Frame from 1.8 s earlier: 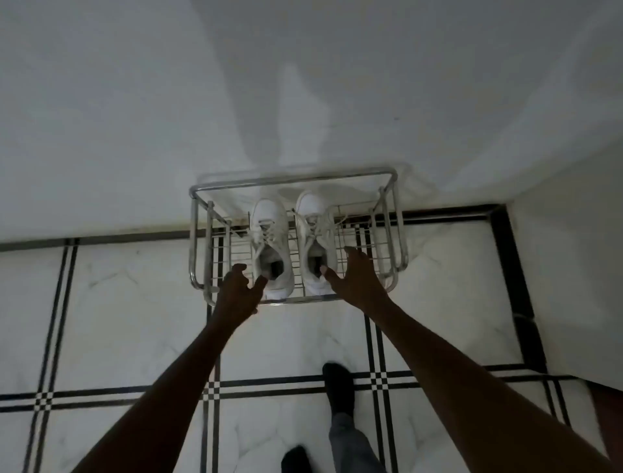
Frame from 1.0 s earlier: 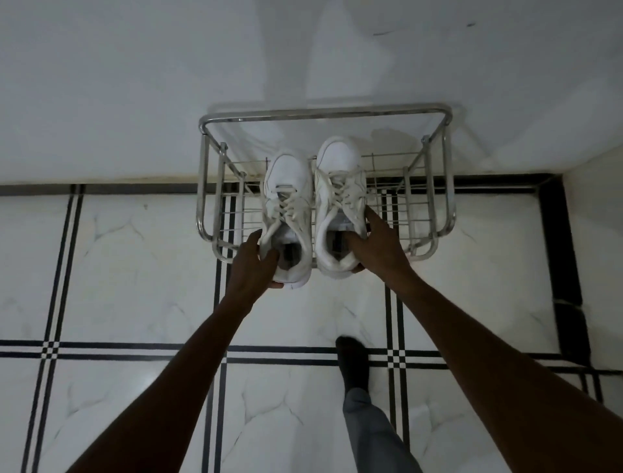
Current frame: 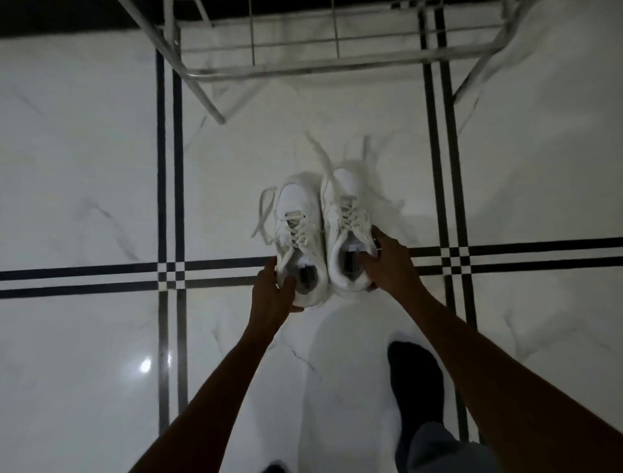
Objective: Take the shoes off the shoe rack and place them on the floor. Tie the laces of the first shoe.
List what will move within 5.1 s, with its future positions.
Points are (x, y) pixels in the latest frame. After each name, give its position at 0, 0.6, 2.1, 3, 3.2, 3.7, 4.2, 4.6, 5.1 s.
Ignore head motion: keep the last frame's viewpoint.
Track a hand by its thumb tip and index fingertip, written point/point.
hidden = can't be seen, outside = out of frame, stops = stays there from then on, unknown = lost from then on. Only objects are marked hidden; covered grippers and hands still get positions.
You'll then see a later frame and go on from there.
white lace-up sneaker: (301, 242) (300, 245) (295, 260) (290, 276) (290, 283) (291, 291) (291, 284) (291, 278) (290, 278)
left hand: (289, 276)/(282, 262) (289, 245)/(285, 243) (272, 241)/(272, 252) (257, 231)/(267, 240) (249, 230)/(259, 236) (266, 227)/(277, 238) (264, 232)/(271, 239) (246, 220)/(247, 227) (267, 255)/(274, 260)
right hand: (362, 253)/(364, 230) (305, 243)/(316, 253) (305, 232)/(302, 239) (287, 238)/(279, 239) (290, 239)/(280, 225) (267, 251)/(265, 260) (282, 236)/(281, 246) (287, 230)/(280, 236) (278, 235)/(279, 236)

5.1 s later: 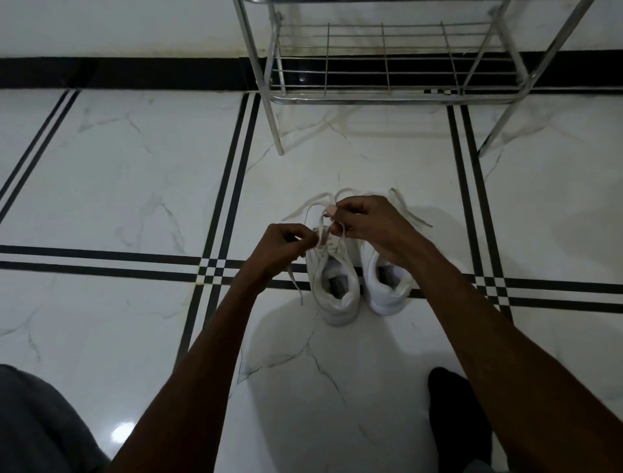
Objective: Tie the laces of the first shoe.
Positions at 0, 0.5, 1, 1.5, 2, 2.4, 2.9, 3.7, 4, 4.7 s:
white lace-up sneaker: (331, 264) (332, 264) (332, 265) (331, 262) (330, 267) (312, 261) stops
left hand: (314, 235)/(318, 243) (316, 220)/(334, 235) (298, 208)/(306, 208) (248, 234)/(250, 238) (326, 237)/(312, 253) (297, 230)/(298, 237) (281, 241)/(301, 240) (273, 246)/(281, 247) (273, 253)/(269, 227) (286, 261)/(286, 263)
right hand: (330, 210)/(328, 217) (337, 217)/(337, 214) (331, 217)/(342, 223) (362, 228)/(383, 217) (333, 256)/(330, 246) (323, 246)/(324, 246) (334, 236)/(326, 247) (351, 222)/(342, 230) (342, 236)/(338, 211) (335, 244)/(336, 247)

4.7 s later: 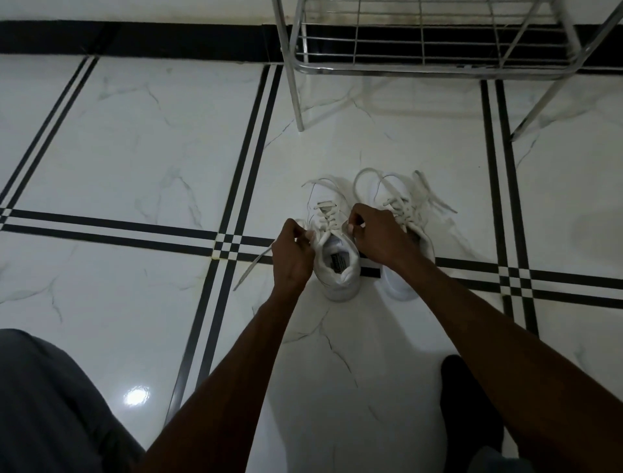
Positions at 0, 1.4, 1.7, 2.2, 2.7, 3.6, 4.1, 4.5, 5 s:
left hand: (304, 240)/(304, 241) (317, 204)/(325, 199) (315, 209)/(320, 175) (319, 212)/(304, 186) (322, 206)/(327, 185) (291, 212)/(302, 220) (290, 236)/(292, 224) (293, 222)/(287, 206) (309, 224)/(316, 224)
right hand: (355, 225)/(356, 228) (336, 199)/(345, 193) (324, 206)/(321, 206) (334, 210)/(329, 206) (330, 199)/(335, 196) (373, 197)/(370, 193) (378, 205)/(377, 210) (379, 203)/(375, 186) (370, 226)/(361, 232)

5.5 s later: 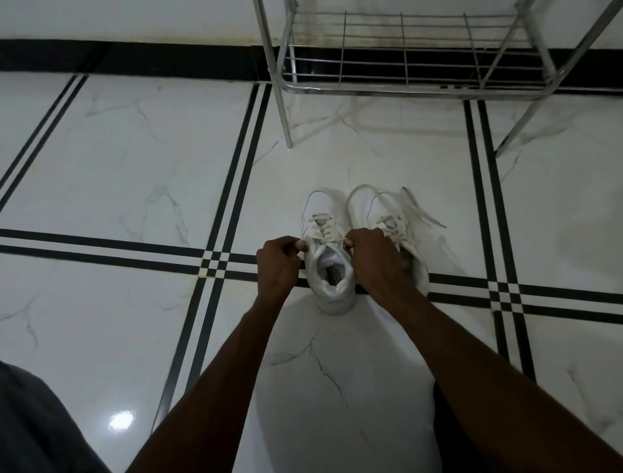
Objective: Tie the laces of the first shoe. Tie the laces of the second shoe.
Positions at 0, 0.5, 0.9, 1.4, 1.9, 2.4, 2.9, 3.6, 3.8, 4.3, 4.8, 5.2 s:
white lace-up sneaker: (327, 251) (294, 244) (312, 239) stops
white lace-up sneaker: (398, 244) (398, 244) (398, 244) (436, 254) (428, 250) (434, 251) (426, 249) (434, 254) (426, 254) (432, 251) (445, 253) (430, 254)
left hand: (293, 248)/(306, 251) (263, 231)/(272, 229) (333, 221)/(338, 220) (397, 240)/(393, 235) (383, 233)/(374, 238) (375, 226)/(373, 230) (380, 219)/(372, 229) (381, 203)/(384, 223) (372, 203)/(376, 215) (386, 210)/(392, 211) (342, 167)/(360, 191) (320, 184)/(310, 179)
right hand: (359, 248)/(354, 257) (318, 240)/(309, 247) (378, 219)/(378, 220) (407, 239)/(413, 241) (408, 235)/(405, 232) (411, 228)/(408, 225) (398, 224)/(398, 225) (390, 222)/(399, 229) (400, 217)/(402, 211) (392, 212)/(398, 204) (403, 213)/(405, 204) (397, 209)/(396, 203)

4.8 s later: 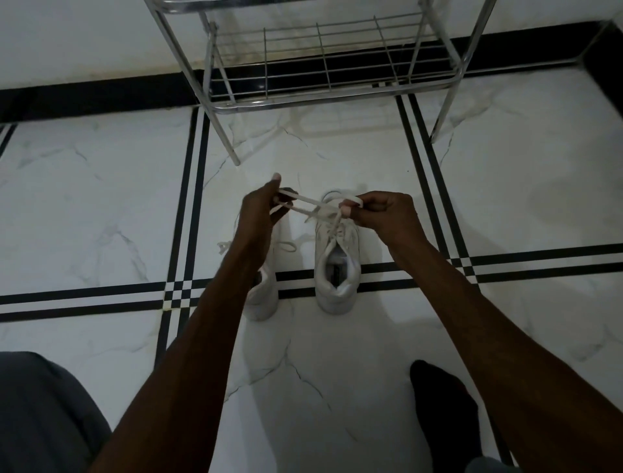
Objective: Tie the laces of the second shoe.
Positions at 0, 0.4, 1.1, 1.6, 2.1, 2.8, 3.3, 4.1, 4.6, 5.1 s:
left hand: (278, 179)/(298, 199) (262, 198)/(253, 195) (313, 209)/(327, 240) (285, 217)/(298, 219) (291, 218)/(270, 231) (315, 222)/(317, 225) (302, 257)/(311, 241) (313, 224)/(311, 232) (309, 234)/(315, 248) (318, 226)/(307, 231)
right hand: (344, 213)/(346, 204) (338, 211)/(337, 204) (329, 214)/(330, 204) (357, 213)/(351, 219) (390, 227)/(392, 242) (361, 237)/(351, 234) (371, 245)/(364, 240) (366, 225)/(363, 232) (363, 205)/(352, 208) (346, 221)/(351, 213)

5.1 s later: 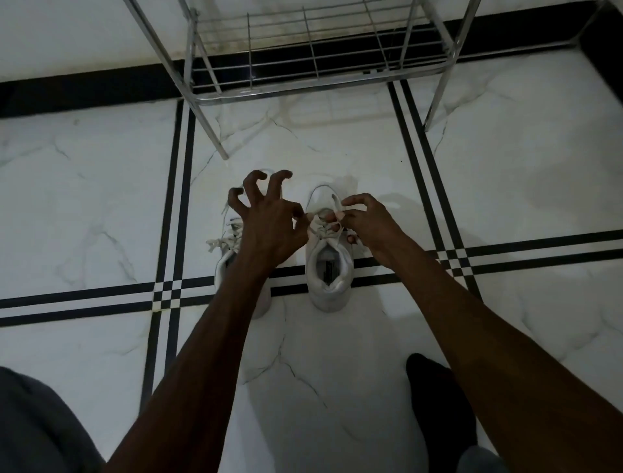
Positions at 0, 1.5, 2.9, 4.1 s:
left hand: (309, 221)/(298, 226) (323, 220)/(304, 199) (284, 240)/(298, 238) (279, 230)/(287, 227)
right hand: (338, 215)/(344, 207) (325, 207)/(325, 207) (362, 225)/(361, 231) (370, 227)/(387, 225)

